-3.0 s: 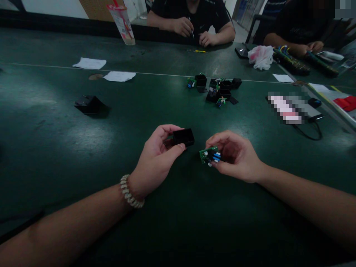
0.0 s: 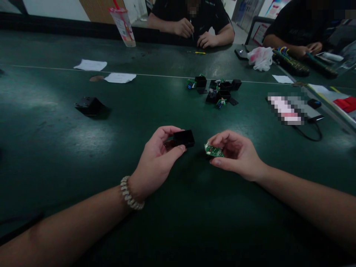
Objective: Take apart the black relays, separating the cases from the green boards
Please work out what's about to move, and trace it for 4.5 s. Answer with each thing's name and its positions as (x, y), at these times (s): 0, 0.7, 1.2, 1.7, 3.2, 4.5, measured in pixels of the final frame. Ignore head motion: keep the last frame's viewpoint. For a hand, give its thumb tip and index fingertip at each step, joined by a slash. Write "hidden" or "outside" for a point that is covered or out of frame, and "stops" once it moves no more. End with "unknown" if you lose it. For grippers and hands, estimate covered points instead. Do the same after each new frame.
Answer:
green relay circuit board: (214, 151) (210, 153) (210, 154) (213, 153) (208, 157) (207, 157)
right hand: (211, 168)/(214, 147) (211, 166)/(206, 145) (212, 164)/(205, 144) (211, 166)/(205, 141) (210, 170)/(208, 150) (210, 172)/(208, 148)

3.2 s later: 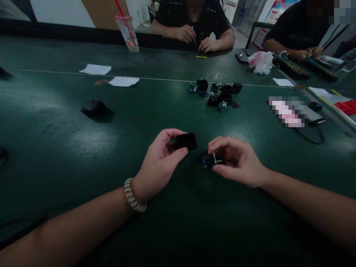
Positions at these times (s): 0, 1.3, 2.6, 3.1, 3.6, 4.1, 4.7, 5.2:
right hand: (213, 172)/(210, 152) (212, 174)/(210, 151) (211, 177)/(207, 158) (210, 181)/(204, 160) (209, 182)/(203, 159) (209, 181)/(207, 159) (211, 177)/(209, 163) (212, 170)/(209, 157)

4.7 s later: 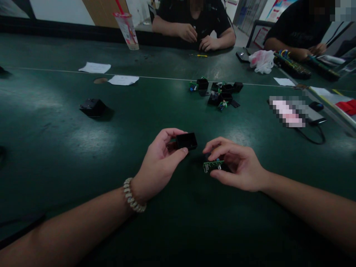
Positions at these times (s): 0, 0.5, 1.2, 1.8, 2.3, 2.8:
right hand: (212, 178)/(210, 163) (212, 170)/(209, 157) (211, 176)/(209, 157) stops

